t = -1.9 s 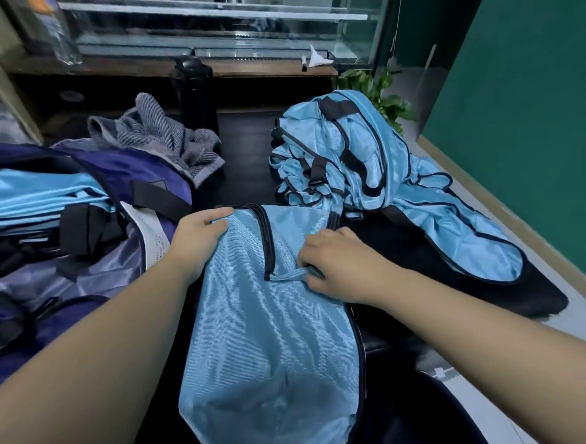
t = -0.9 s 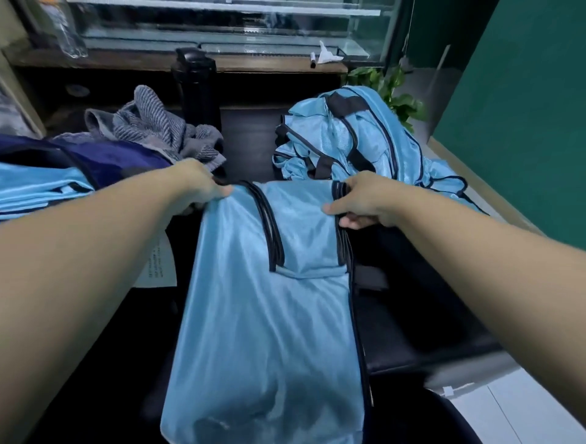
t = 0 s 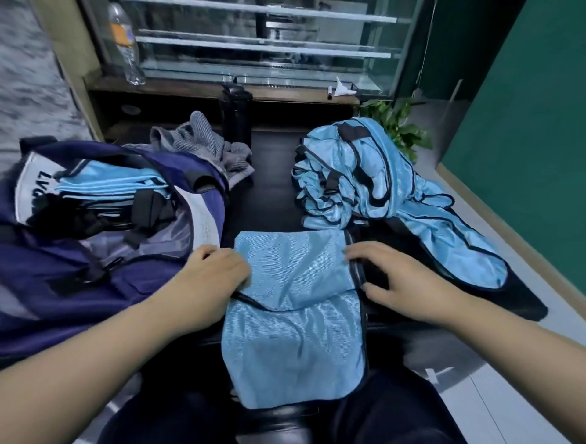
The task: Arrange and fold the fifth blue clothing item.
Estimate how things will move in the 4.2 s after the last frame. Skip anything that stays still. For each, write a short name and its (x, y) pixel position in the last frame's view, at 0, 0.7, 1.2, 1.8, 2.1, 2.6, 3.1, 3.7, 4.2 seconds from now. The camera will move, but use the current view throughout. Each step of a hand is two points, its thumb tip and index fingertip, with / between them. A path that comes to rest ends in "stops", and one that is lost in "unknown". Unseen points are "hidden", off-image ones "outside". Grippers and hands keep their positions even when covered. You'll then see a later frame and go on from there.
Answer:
light blue vest with black trim: (295, 313) (311, 318) (312, 320) (315, 321) (314, 321) (313, 319) (310, 313) (303, 311) (298, 298)
left hand: (220, 292)/(247, 287) (311, 298)/(326, 264) (310, 297)/(326, 264) (310, 298)/(330, 269) (309, 298)/(331, 270) (309, 302)/(325, 269) (296, 298)/(328, 276) (284, 251)/(287, 229) (265, 212)/(259, 212)
right hand: (362, 286)/(342, 260) (352, 313)/(347, 286) (397, 302)/(396, 297) (397, 319)/(398, 316) (385, 278)/(392, 283) (344, 311)/(331, 286) (371, 282)/(361, 274) (335, 241)/(333, 226) (337, 232)/(341, 221)

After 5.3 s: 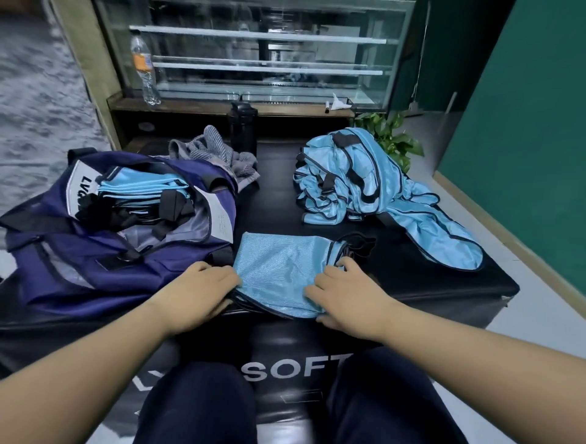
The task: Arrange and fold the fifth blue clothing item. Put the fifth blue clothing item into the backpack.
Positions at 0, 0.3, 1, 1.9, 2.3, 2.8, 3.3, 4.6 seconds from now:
light blue vest with black trim: (284, 273) (292, 262) (308, 278) (311, 268) (315, 267) (311, 290) (284, 280) (165, 167)
left hand: (227, 302)/(234, 295) (290, 308)/(285, 312) (267, 315)/(283, 285) (275, 256)/(276, 258) (286, 246)/(261, 257) (288, 267)/(274, 281) (271, 225)/(264, 221) (148, 148)/(144, 154)
right hand: (330, 330)/(327, 305) (356, 264)/(338, 254) (354, 310)/(320, 286) (345, 259)/(342, 277) (349, 249)/(355, 269) (348, 293)/(350, 299) (284, 225)/(262, 200) (172, 169)/(180, 167)

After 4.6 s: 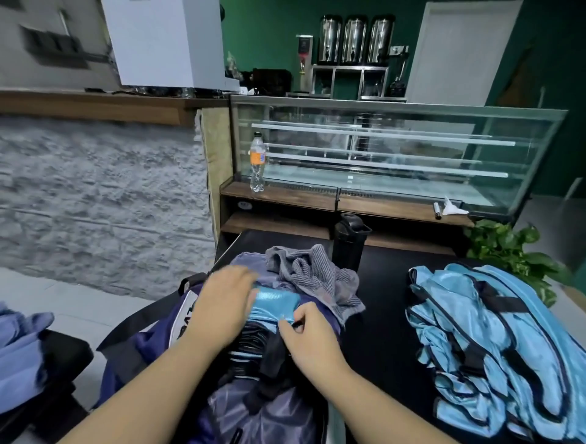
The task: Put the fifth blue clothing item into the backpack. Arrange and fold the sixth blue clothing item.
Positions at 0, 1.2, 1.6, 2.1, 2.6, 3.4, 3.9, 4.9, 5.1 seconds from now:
light blue vest with black trim: (270, 307) (247, 322) stops
light blue vest with black trim: (536, 339) (536, 339) (536, 339) (549, 349) (536, 347) outside outside outside outside
left hand: (259, 290)/(251, 289) (388, 410)/(385, 371) (391, 430)/(387, 388) (399, 438)/(386, 394) (397, 437)/(383, 397) outside outside outside outside
right hand: (280, 322)/(291, 325) (388, 384)/(389, 342) outside (537, 400)/(563, 394) (509, 429)/(530, 436) outside outside outside outside

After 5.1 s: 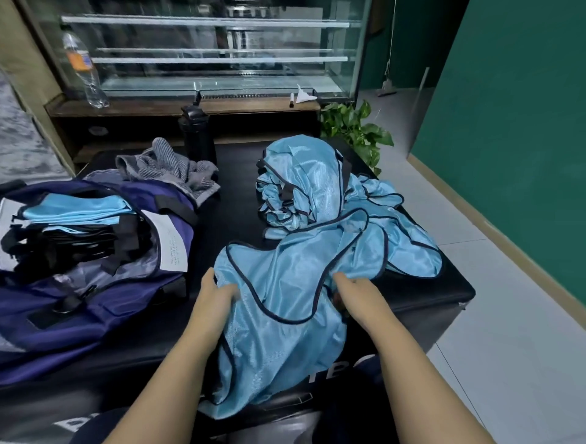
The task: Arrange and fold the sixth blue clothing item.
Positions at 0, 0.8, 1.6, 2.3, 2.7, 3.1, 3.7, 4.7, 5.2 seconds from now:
light blue vest with black trim: (288, 307) (292, 314) (274, 349) (259, 403) (249, 424) (242, 424) outside (240, 426) (235, 388)
left hand: (238, 289)/(237, 272) (257, 282)/(268, 298) (283, 240)/(300, 250) (228, 235)/(262, 265) (237, 263)/(238, 234) (225, 263)/(233, 240) (153, 249)/(144, 222) (212, 321)/(216, 252) (195, 330)/(189, 212)
right hand: (334, 271)/(337, 299) (357, 244)/(350, 255) (285, 241)/(298, 246) (272, 256)/(269, 214) (297, 249)/(280, 223) (305, 250)/(302, 244) (258, 262)/(250, 317) (286, 283)/(245, 244) (274, 276)/(275, 195)

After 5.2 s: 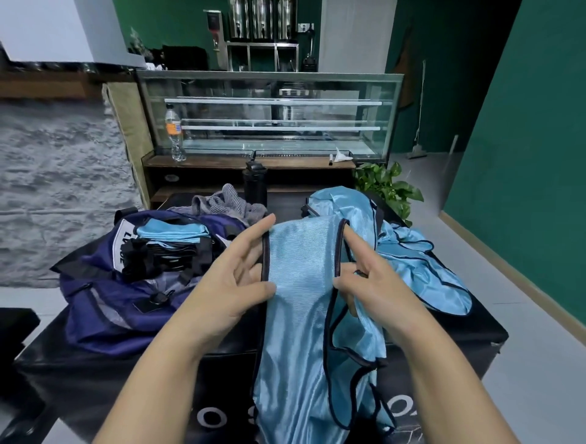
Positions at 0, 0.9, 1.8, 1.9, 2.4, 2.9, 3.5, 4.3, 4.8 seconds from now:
light blue vest with black trim: (309, 330) (318, 362) (313, 371) (313, 368) (329, 366) (309, 365) (303, 368) (295, 272) (269, 182)
left hand: (282, 295)/(281, 222) (284, 286)/(294, 275) (277, 263)/(282, 276) (271, 277)/(280, 273) (270, 283)/(293, 282) (300, 271)/(308, 266) (300, 272)/(297, 276) (305, 161)/(257, 174) outside/(308, 9)
right hand: (329, 275)/(333, 218) (325, 275)/(315, 263) (377, 256)/(374, 248) (376, 251)/(379, 241) (366, 236)/(377, 238) (301, 269)/(308, 253) (292, 273)/(296, 263) (355, 144)/(327, 135) (308, 26)/(299, 19)

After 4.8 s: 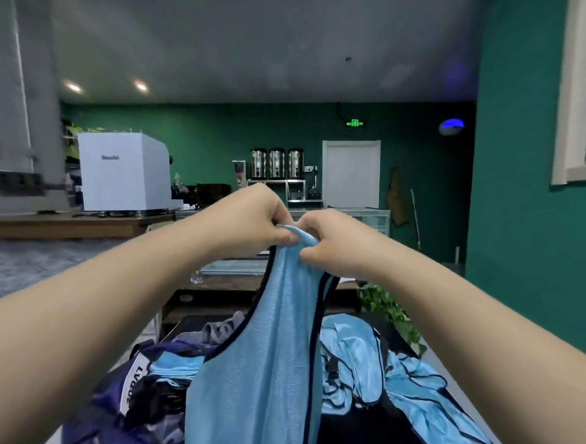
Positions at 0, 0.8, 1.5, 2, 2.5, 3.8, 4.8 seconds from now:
light blue vest with black trim: (270, 352) (284, 336) (289, 349) (300, 352) (317, 343) (317, 421) (313, 423)
left hand: (302, 234)/(296, 245) (292, 238)/(298, 237) (283, 256)/(278, 255) (287, 239)/(283, 249) (327, 294)/(330, 290) (265, 381)/(266, 372) (273, 401)/(286, 390)
right hand: (297, 250)/(291, 247) (302, 251)/(299, 244) (322, 249)/(315, 251) (308, 235)/(315, 251) (308, 211)/(307, 225) (342, 272)/(347, 278) (342, 340)/(338, 339)

